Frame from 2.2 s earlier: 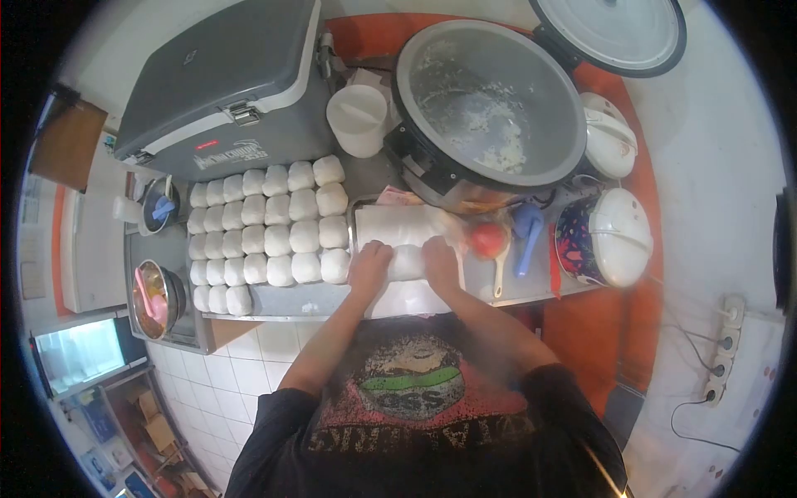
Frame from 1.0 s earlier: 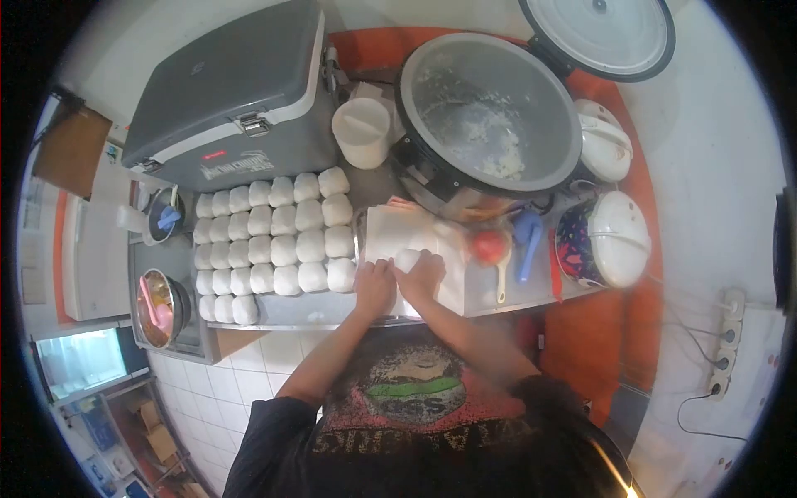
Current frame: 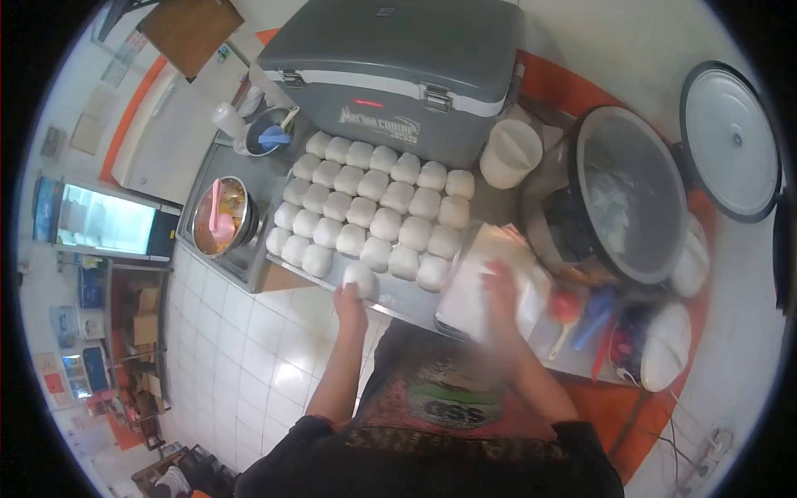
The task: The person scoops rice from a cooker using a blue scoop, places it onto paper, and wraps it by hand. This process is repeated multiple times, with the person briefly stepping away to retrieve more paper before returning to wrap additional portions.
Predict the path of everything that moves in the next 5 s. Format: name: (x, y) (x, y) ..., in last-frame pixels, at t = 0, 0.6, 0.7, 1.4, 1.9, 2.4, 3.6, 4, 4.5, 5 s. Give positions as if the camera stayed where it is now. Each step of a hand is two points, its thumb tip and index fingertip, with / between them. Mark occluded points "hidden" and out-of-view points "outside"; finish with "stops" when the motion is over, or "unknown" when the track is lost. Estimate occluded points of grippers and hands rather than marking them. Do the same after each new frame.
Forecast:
blue plastic scoop: (599, 309) (607, 314) (629, 320) (619, 203) (594, 240) (605, 197) (627, 194) (629, 216) (600, 256) (580, 200)
paper-wrapped rice portion: (359, 279) (337, 267) stops
left hand: (355, 282)/(354, 274) (331, 267)/(317, 276) (341, 266)/(324, 268) (588, 219)/(592, 203) stops
right hand: (488, 281)/(498, 263) (603, 323)/(617, 322) (618, 327)/(631, 329) (629, 207)/(631, 206) (604, 251)/(605, 255) (623, 210)/(618, 186) (636, 216)/(636, 218) (637, 226)/(638, 228) (611, 268)/(613, 274) (591, 222)/(588, 223)

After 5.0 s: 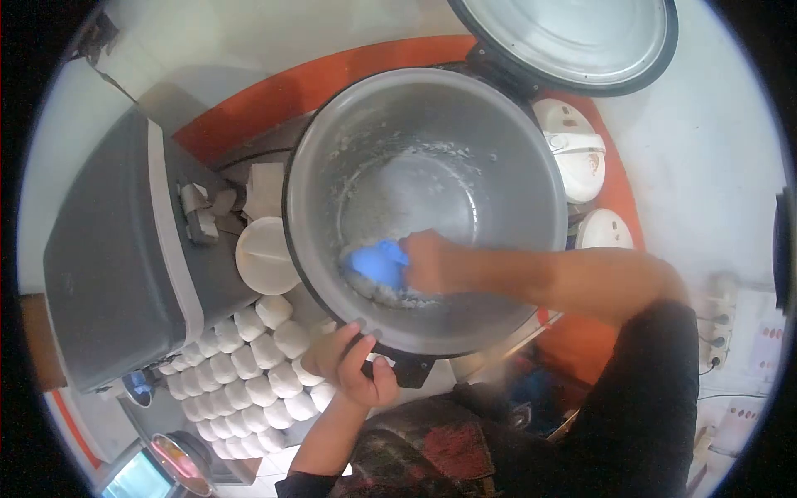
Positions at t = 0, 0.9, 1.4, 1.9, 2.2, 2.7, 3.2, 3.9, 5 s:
blue plastic scoop: (380, 264) (460, 216) (519, 233) (513, 365) (417, 386) (391, 368) (487, 337) (507, 303) (507, 303)
left hand: (383, 360)/(368, 338) (344, 378)/(335, 369) (367, 375)/(367, 359) (371, 385)/(360, 360) (376, 398)/(357, 361) (377, 397)/(354, 364) (367, 366)/(362, 346) (378, 346)/(373, 340) (385, 398)/(385, 396)
right hand: (413, 274)/(414, 269) (492, 250)/(482, 248) (545, 271)/(527, 257) (522, 398)/(506, 385) (430, 402)/(419, 382) (422, 386)/(405, 369) (491, 363)/(505, 338) (480, 339)/(484, 324) (449, 360)/(439, 348)

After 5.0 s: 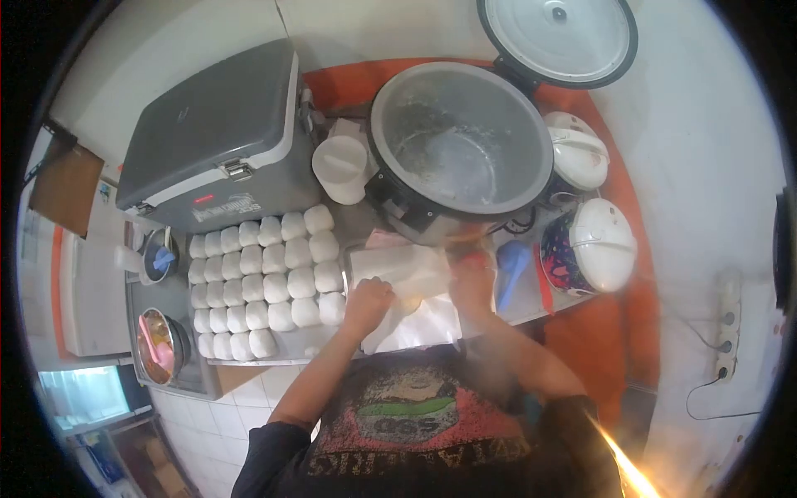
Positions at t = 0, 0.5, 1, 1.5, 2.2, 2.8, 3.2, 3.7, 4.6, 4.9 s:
white wrapping paper for a rice portion: (408, 299) (393, 304) (396, 311) (403, 303) (401, 292) (401, 295) (401, 287) (395, 292) (309, 324) (284, 350)
left hand: (388, 303)/(388, 302) (359, 296)/(364, 289) (384, 332)/(374, 331) (403, 309)/(402, 295) (379, 286)/(378, 283) (376, 305)/(382, 297) (378, 282)/(382, 280) (383, 306)/(383, 296) (302, 332)/(301, 321) (279, 352)/(277, 354)
right hand: (453, 282)/(446, 270) (425, 319)/(407, 295) (420, 326)/(410, 303) (410, 308)/(410, 303) (425, 285)/(425, 284) (430, 307)/(422, 293) (425, 281)/(421, 276) (389, 295)/(410, 284) (356, 302)/(355, 290) (490, 274)/(504, 267)

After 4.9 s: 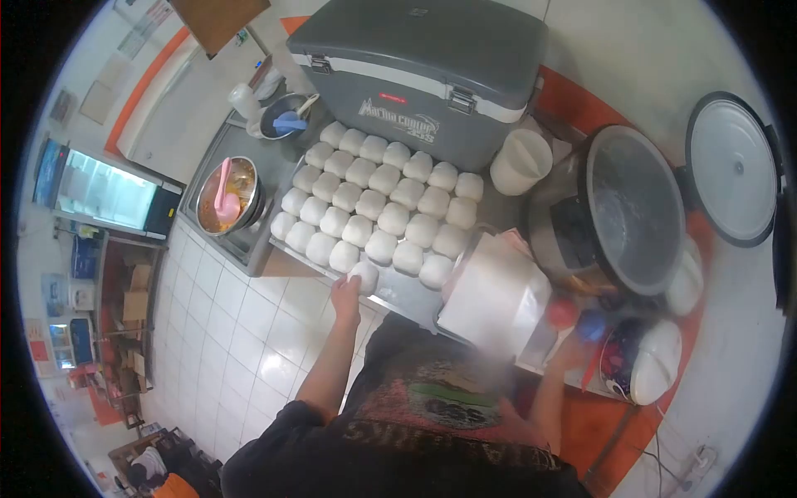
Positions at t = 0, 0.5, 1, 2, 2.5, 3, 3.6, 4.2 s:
blue plastic scoop: (590, 326) (603, 336) (620, 202) (562, 265) (581, 247) (603, 264) (581, 263) (546, 260)
left hand: (359, 277)/(352, 276) (357, 278)/(344, 278) (482, 226)/(480, 212) (582, 244)/(591, 226) (583, 242)/(592, 228) (581, 240)/(595, 230) (578, 239)/(595, 231) (579, 244)/(587, 233)
right hand: (578, 328)/(589, 329) (595, 338)/(608, 337) (649, 219)/(653, 207) (603, 233)/(595, 224) (619, 237)/(617, 238) (630, 246)/(627, 245) (616, 249)/(616, 249) (577, 255)/(573, 254)

